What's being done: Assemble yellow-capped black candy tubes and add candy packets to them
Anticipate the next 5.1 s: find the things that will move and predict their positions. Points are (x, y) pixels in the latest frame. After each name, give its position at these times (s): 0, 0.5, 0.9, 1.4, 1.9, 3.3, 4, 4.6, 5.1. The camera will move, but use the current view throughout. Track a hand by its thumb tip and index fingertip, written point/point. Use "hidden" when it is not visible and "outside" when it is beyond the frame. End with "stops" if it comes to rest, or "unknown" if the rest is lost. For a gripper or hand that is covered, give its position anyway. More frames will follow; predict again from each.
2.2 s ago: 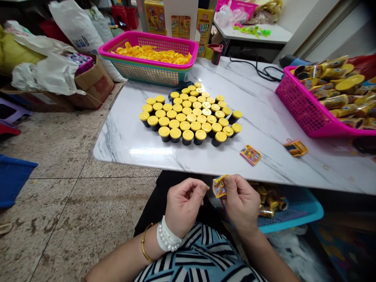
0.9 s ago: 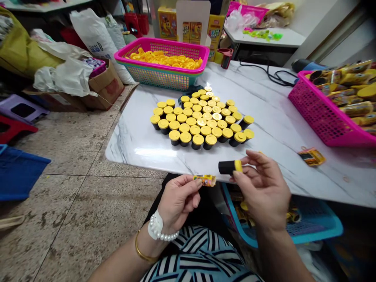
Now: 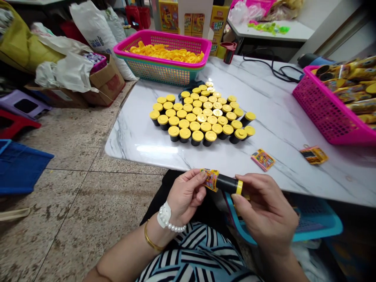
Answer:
yellow printed candy packet sleeve: (210, 179) (214, 181) (215, 181) (213, 186) (216, 196) (215, 205) (248, 202) hidden hidden
yellow-capped black tube: (229, 185) (242, 187) (233, 185) (229, 192) (233, 202) (219, 205) (251, 204) hidden hidden
yellow printed candy packet sleeve: hidden hidden hidden hidden hidden hidden hidden (263, 155) (227, 194)
left hand: (208, 173)/(206, 176) (211, 174)/(209, 179) (214, 176)/(213, 181) (212, 179)/(209, 185) (211, 195)/(207, 179) (220, 216)/(220, 201) (236, 192)/(238, 196) (242, 201)/(238, 206) (227, 191)/(221, 198)
right hand: (235, 194)/(239, 180) (247, 185)/(242, 176) (235, 192)/(239, 181) (233, 198)/(233, 186) (240, 211)/(242, 195) (222, 212)/(221, 201) (255, 213)/(255, 204) (271, 159)/(268, 160) (230, 195)/(225, 188)

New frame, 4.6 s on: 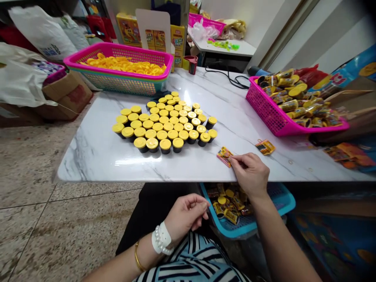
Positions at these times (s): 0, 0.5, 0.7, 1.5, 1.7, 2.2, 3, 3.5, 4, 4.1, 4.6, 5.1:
yellow printed candy packet sleeve: (226, 155) (196, 199) (197, 192) (182, 191) (183, 190) (166, 189) (170, 180) (172, 182) (178, 196) (181, 202) (181, 230) (180, 221)
yellow-capped black tube: (177, 145) (177, 145) (177, 145) (177, 145) (177, 145) (177, 145) (191, 177) (190, 183) (192, 194) (195, 201) (182, 220) (186, 220)
left hand: (211, 202)/(210, 207) (193, 196)/(191, 204) (180, 194)/(182, 197) (172, 198)/(172, 194) (164, 198)/(160, 186) (163, 191)/(165, 189) (169, 177)/(169, 180) (167, 177)/(168, 181) (165, 192)/(166, 185) (172, 205)/(167, 184) (184, 220)/(184, 210) (187, 230)/(185, 212)
right hand: (232, 157)/(230, 159) (199, 199)/(195, 193) (199, 190)/(198, 202) (186, 194)/(186, 205) (185, 192)/(184, 202) (170, 161)/(178, 153) (192, 183)/(192, 168) (190, 192)/(188, 178) (191, 202)/(191, 186) (193, 209)/(196, 188) (189, 222)/(182, 208) (191, 226)/(187, 216)

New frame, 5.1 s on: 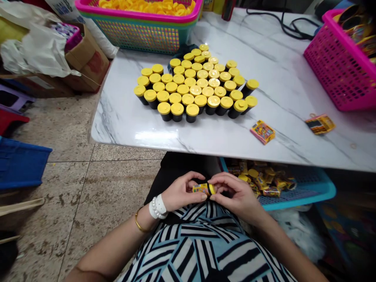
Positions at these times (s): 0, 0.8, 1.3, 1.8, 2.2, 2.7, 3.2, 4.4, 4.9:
yellow printed candy packet sleeve: (201, 189) (209, 189) (206, 189) (209, 188) (212, 189) (211, 190) (213, 194) hidden hidden
yellow-capped black tube: (206, 189) (214, 190) (211, 190) (212, 188) (214, 189) (214, 190) (215, 195) hidden hidden
left hand: (209, 197)/(206, 182) (213, 194)/(215, 188) (211, 195)/(209, 186) (210, 183)/(209, 184) (216, 195)/(216, 185) (214, 188)/(212, 187) (215, 193)/(214, 190) (232, 185)/(224, 192) (226, 170)/(222, 178)
right hand: (213, 195)/(209, 185) (218, 197)/(221, 184) (216, 199)/(217, 186) (217, 197)/(216, 183) (217, 190)/(215, 184) (218, 199)/(218, 184) (216, 198)/(213, 189) (268, 129)/(266, 125) (258, 134)/(259, 125)

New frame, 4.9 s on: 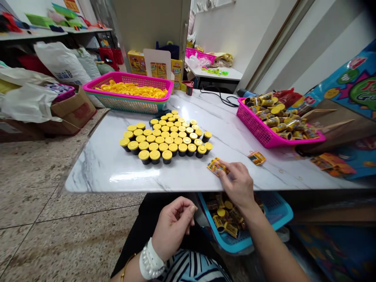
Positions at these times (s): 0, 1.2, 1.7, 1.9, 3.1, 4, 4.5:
yellow printed candy packet sleeve: hidden (198, 185) (187, 220) (190, 208) (142, 191) (160, 189) (161, 213)
yellow-capped black tube: (167, 157) (167, 157) (167, 157) (167, 157) (170, 169) (176, 183) (172, 210)
left hand: (197, 205)/(197, 214) (195, 212)/(198, 207) (188, 216)/(188, 225) (172, 212)/(175, 214) (139, 192)/(142, 191) (155, 186)/(158, 188) (165, 217)/(169, 205)
right hand: (219, 170)/(219, 163) (207, 193)/(201, 183) (196, 221)/(193, 211) (193, 209)/(196, 226) (159, 172)/(166, 166) (171, 189)/(176, 181) (175, 221)/(174, 208)

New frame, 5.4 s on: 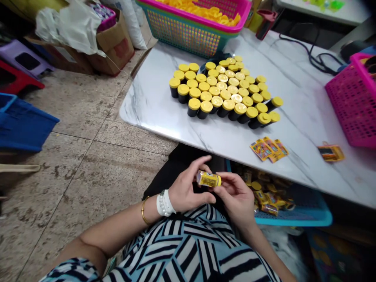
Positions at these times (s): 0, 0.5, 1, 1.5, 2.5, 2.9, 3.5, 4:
yellow printed candy packet sleeve: (207, 179) (208, 178) (209, 180) (210, 176) (213, 187) (270, 182) hidden hidden
yellow-capped black tube: (211, 180) (211, 179) (213, 181) (213, 177) (215, 189) (268, 185) hidden hidden
left hand: (216, 195)/(213, 162) (213, 186)/(215, 175) (215, 184)/(219, 181) (216, 180)/(214, 171) (214, 174)/(210, 185) (235, 176)/(234, 182) (237, 168)/(233, 169) (206, 174)/(199, 183)
right hand: (215, 186)/(218, 177) (212, 185)/(214, 177) (213, 186)/(217, 178) (217, 181)/(216, 177) (216, 193)/(217, 185) (266, 195)/(272, 186) (251, 162)/(249, 161) (201, 184)/(198, 187)

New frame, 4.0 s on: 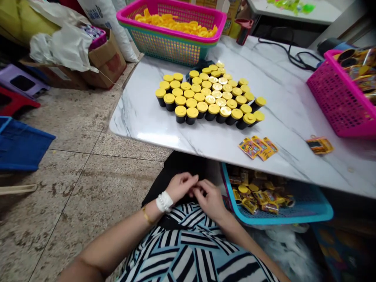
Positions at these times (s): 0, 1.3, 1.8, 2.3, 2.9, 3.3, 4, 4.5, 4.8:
yellow printed candy packet sleeve: hidden (251, 145) (249, 145) (258, 142) (211, 186) (204, 179) (195, 172) (173, 159) (167, 151)
right hand: (197, 189)/(195, 192) (257, 149)/(257, 145) (257, 149)/(256, 147) (264, 149)/(266, 148) (215, 182)/(214, 184) (209, 177)/(208, 189) (202, 175)/(200, 185) (181, 154)/(182, 165) (189, 123)/(190, 118)

